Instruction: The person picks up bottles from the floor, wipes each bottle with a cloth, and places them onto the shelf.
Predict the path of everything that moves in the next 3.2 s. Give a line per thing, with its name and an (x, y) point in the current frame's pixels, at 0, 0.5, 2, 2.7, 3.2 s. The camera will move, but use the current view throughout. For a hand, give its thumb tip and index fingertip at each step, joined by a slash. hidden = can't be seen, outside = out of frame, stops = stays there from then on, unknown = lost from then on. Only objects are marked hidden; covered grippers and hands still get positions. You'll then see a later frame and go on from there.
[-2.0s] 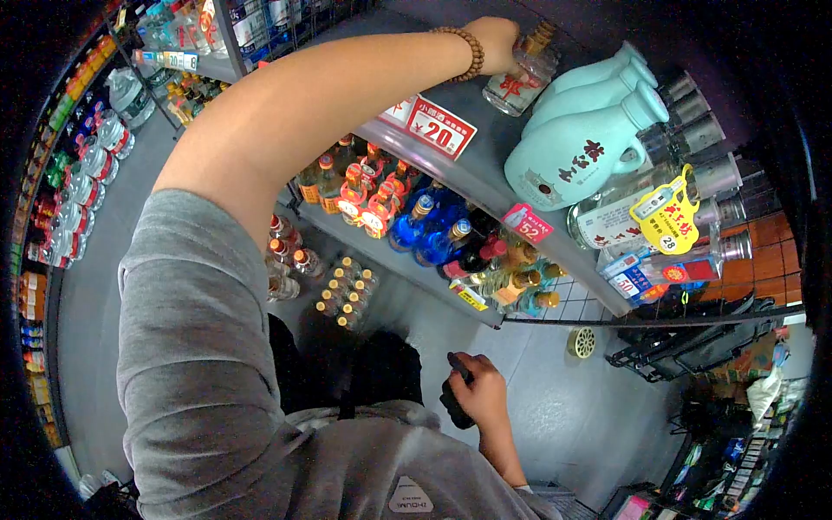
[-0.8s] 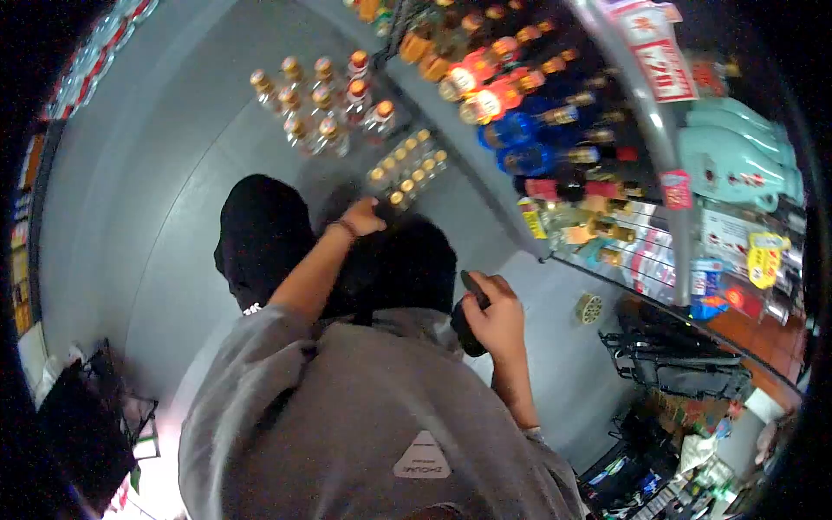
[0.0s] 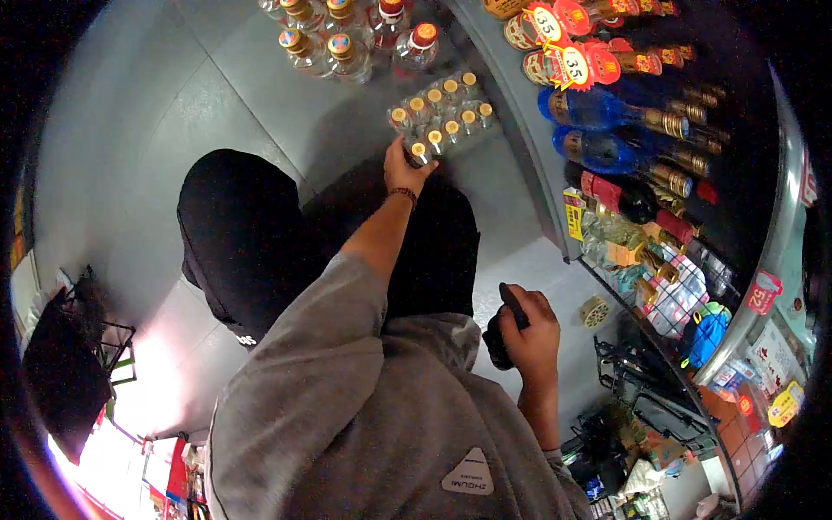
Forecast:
dark cloth: (501, 335) (490, 337) (455, 423) (454, 406) (496, 404)
small clear gold-capped bottle: (416, 155) (411, 174) (307, 419) (351, 409) hidden
left hand: (432, 166)/(403, 137) (429, 188)/(408, 162) (333, 409)/(319, 382) (369, 428)/(359, 331) unknown
right hand: (507, 310)/(511, 287) (499, 314)/(504, 290) (479, 420)/(494, 392) (480, 390)/(491, 377) (512, 388)/(526, 374)

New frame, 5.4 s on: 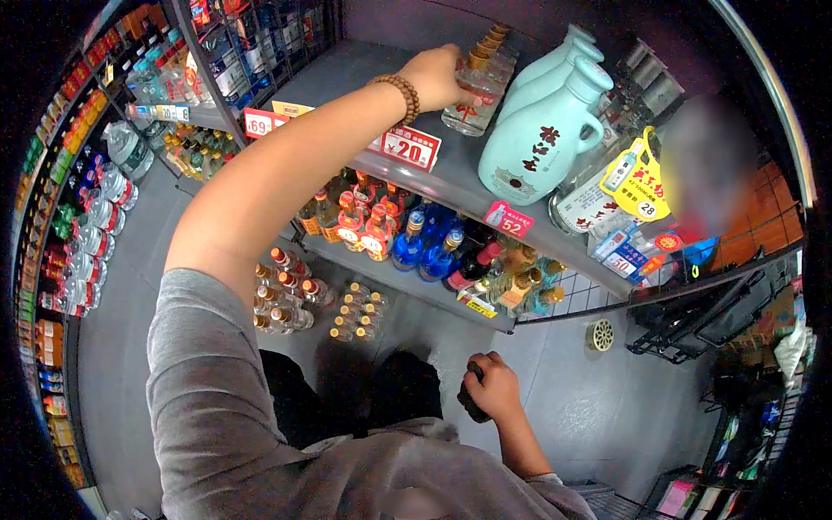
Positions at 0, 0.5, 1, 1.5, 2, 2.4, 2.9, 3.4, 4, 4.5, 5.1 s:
dark cloth: (472, 396) (472, 397) (469, 402) (440, 407) (429, 387) (380, 394) (348, 435) (350, 451) (374, 444) (438, 426) (443, 403)
small clear gold-capped bottle: (473, 97) (474, 97) (455, 111) (455, 111) (455, 111) (455, 111) (455, 111) (455, 111) (455, 111) hidden hidden
small clear gold-capped bottle: (338, 333) (338, 333) (338, 333) (338, 333) (336, 338) (295, 344) (227, 382) (220, 411) (230, 317) (432, 82) (461, 104)
left hand: (478, 104)/(455, 63) (478, 107)/(452, 63) (269, 162)/(277, 157) (346, 351)/(326, 341) (353, 341)/(331, 329) (319, 344)/(289, 329) (263, 387)/(215, 355) (254, 413)/(205, 386) (244, 329)/(238, 284) (444, 67)/(445, 46) (468, 116)/(443, 74)
right hand: (470, 374)/(472, 363) (472, 374)/(474, 363) (470, 384)/(471, 372) (437, 389)/(436, 379) (427, 370)/(423, 361) (379, 376)/(378, 368) (347, 419)/(347, 411) (350, 435)/(349, 427) (372, 434)/(377, 423) (438, 414)/(444, 404) (442, 388)/(448, 374)

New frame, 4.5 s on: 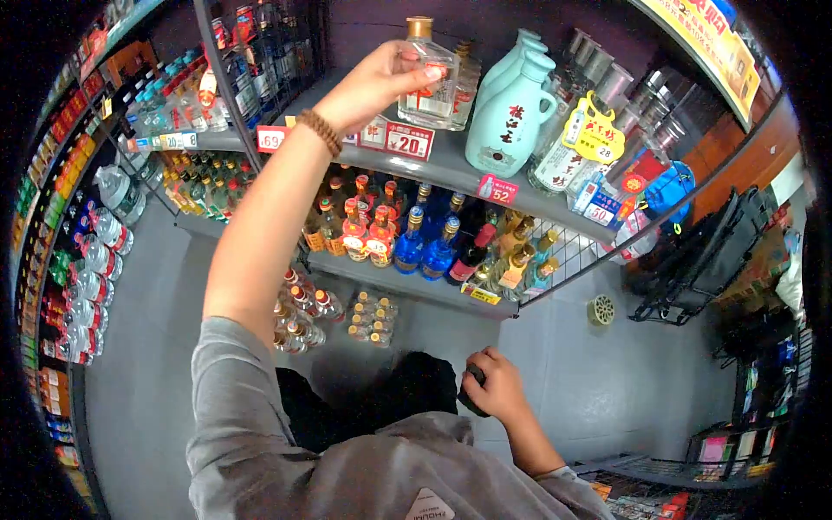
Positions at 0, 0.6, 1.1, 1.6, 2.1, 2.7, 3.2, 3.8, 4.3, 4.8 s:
dark cloth: (471, 390) (471, 368) (469, 370) (470, 372) (470, 373) (470, 381) (454, 384) (454, 376) (447, 362) (418, 366)
small clear gold-capped bottle: (426, 82) (444, 103) stops
small clear gold-capped bottle: (356, 331) (356, 331) (356, 331) (356, 331) (356, 331) (356, 331) (356, 331) (356, 331) (358, 337) (317, 335)
left hand: (435, 69)/(431, 57) (451, 110)/(427, 82) (459, 116)/(429, 94) (458, 114)/(431, 97) (461, 114)/(434, 95) (407, 83)/(392, 67) (326, 266)/(332, 266) (366, 347)/(343, 333) (366, 342)/(351, 328) (334, 331)/(310, 329)
right hand: (468, 377)/(471, 368) (467, 353)/(470, 341) (463, 356)/(465, 343) (463, 358)/(465, 346) (467, 360)/(469, 349) (467, 366)/(469, 355) (450, 367)/(451, 357) (448, 365)/(447, 357) (442, 352)/(440, 346) (411, 353)/(413, 345)

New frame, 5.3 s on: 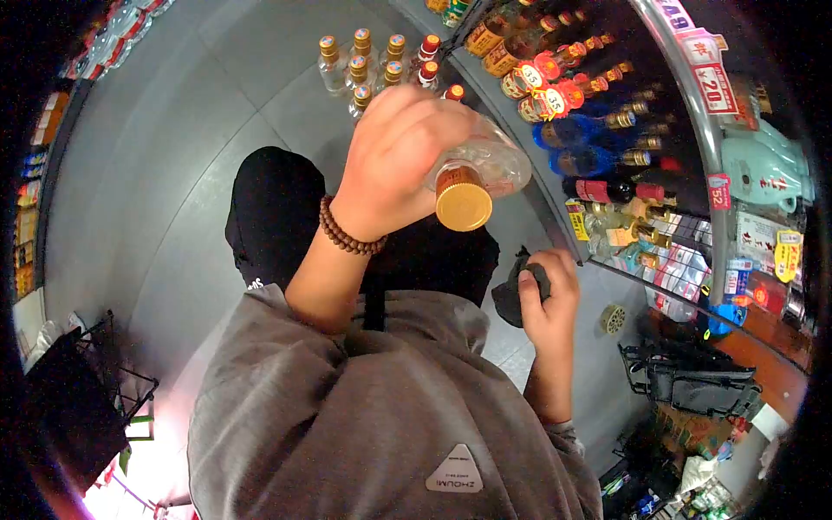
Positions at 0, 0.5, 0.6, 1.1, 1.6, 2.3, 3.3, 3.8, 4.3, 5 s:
dark cloth: (515, 292) (514, 320) (518, 320) (527, 319) (561, 324) (598, 309) (591, 308) stops
small clear gold-capped bottle: (476, 166) (444, 194) (451, 204) (474, 221) (745, 152) (769, 128) (735, 114) stops
left hand: (480, 167)/(471, 131) (483, 243)/(480, 180) (488, 271)/(489, 185) (505, 245)/(478, 136) unknown
right hand: (526, 273)/(534, 263) (524, 295)/(533, 287) (527, 296)/(536, 288) (534, 297)/(544, 289) (564, 311)/(573, 300) (605, 293)/(608, 285) (598, 292)/(601, 284) unknown

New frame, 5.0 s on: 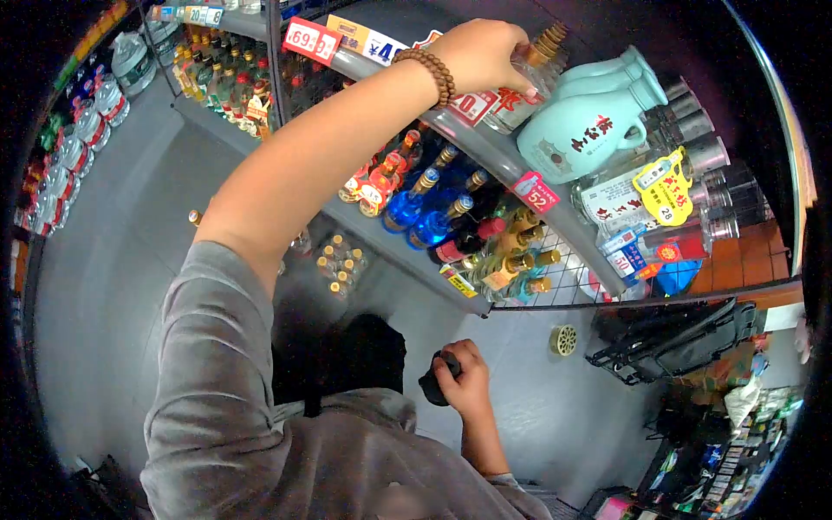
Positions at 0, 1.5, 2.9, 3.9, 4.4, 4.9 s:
dark cloth: (435, 380) (415, 347) (421, 250) (278, 116) (385, 126) (492, 239)
small clear gold-capped bottle: (338, 287) (337, 291) (344, 243) (230, 132) (248, 44) (460, 132)
left hand: (534, 99)/(523, 51) (340, 308)/(325, 284) (380, 264)/(325, 214) (201, 181)/(251, 98) (178, 35)/(335, 21) (438, 121)/(495, 109)
right hand: (438, 364)/(443, 355) (413, 330)/(416, 323) (425, 234)/(417, 218) (258, 132)/(264, 89) (386, 129)/(410, 90) (488, 240)/(510, 223)

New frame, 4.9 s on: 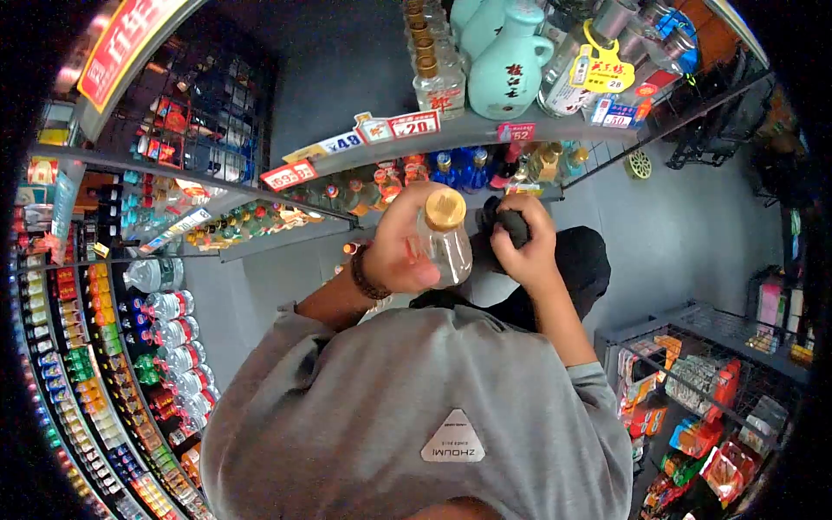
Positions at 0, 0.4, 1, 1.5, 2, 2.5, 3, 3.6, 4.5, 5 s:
dark cloth: (502, 227) (512, 231) (521, 269) (527, 271) (524, 275) (515, 279) (511, 279) (502, 288) stops
small clear gold-capped bottle: (442, 242) (375, 138) (373, 35) (377, 23) (381, 15) (382, 13) (383, 14) (377, 13) hidden hidden
left hand: (434, 274)/(444, 195) (352, 119)/(357, 87) (375, 28)/(361, 16) (381, 19)/(365, 6) (385, 12)/outside (386, 9)/outside (386, 11)/outside (357, 3)/outside (453, 271)/(448, 265) (451, 255)/(440, 249)
right hand: (501, 229)/(505, 210) (510, 235)/(514, 217) (519, 271)/(525, 258) (522, 275)/(529, 260) (519, 279)/(526, 265) (511, 283)/(517, 267) (505, 284)/(511, 269) (499, 292)/(505, 277) (495, 293)/(491, 283) (496, 298)/(494, 287)

